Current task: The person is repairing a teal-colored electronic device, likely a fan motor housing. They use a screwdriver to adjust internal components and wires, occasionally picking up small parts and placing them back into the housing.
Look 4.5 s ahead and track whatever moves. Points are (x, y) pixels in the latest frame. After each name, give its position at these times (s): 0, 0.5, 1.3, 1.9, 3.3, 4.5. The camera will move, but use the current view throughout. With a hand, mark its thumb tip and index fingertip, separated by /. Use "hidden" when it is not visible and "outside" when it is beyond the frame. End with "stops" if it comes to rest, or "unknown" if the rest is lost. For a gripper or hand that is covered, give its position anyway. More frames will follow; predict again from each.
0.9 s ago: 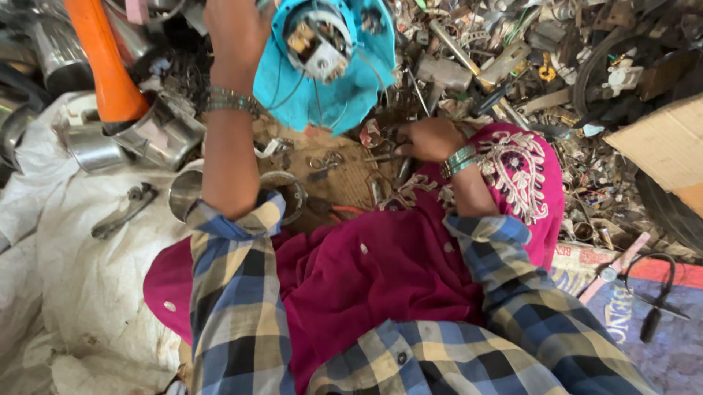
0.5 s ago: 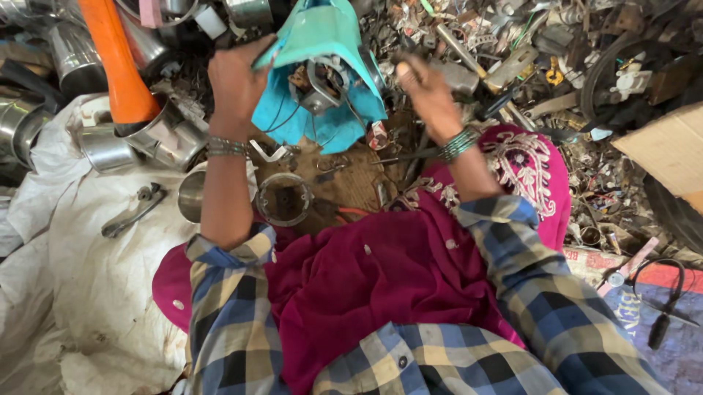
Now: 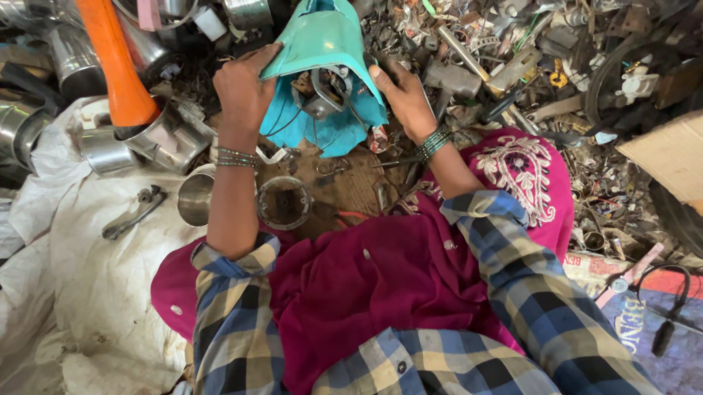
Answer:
teal plastic motor housing: (322, 77) (321, 70) (337, 66) stops
left hand: (275, 74)/(278, 40) (280, 74)/(287, 41) (288, 221)/(264, 195) (271, 193)/(263, 181) (470, 251)/(443, 231) (284, 15)/(268, 7)
right hand: (375, 70)/(387, 57) (382, 75)/(383, 54) (360, 193)/(364, 184) (386, 243)/(392, 237) (483, 286)/(487, 274) (479, 214)/(484, 219)

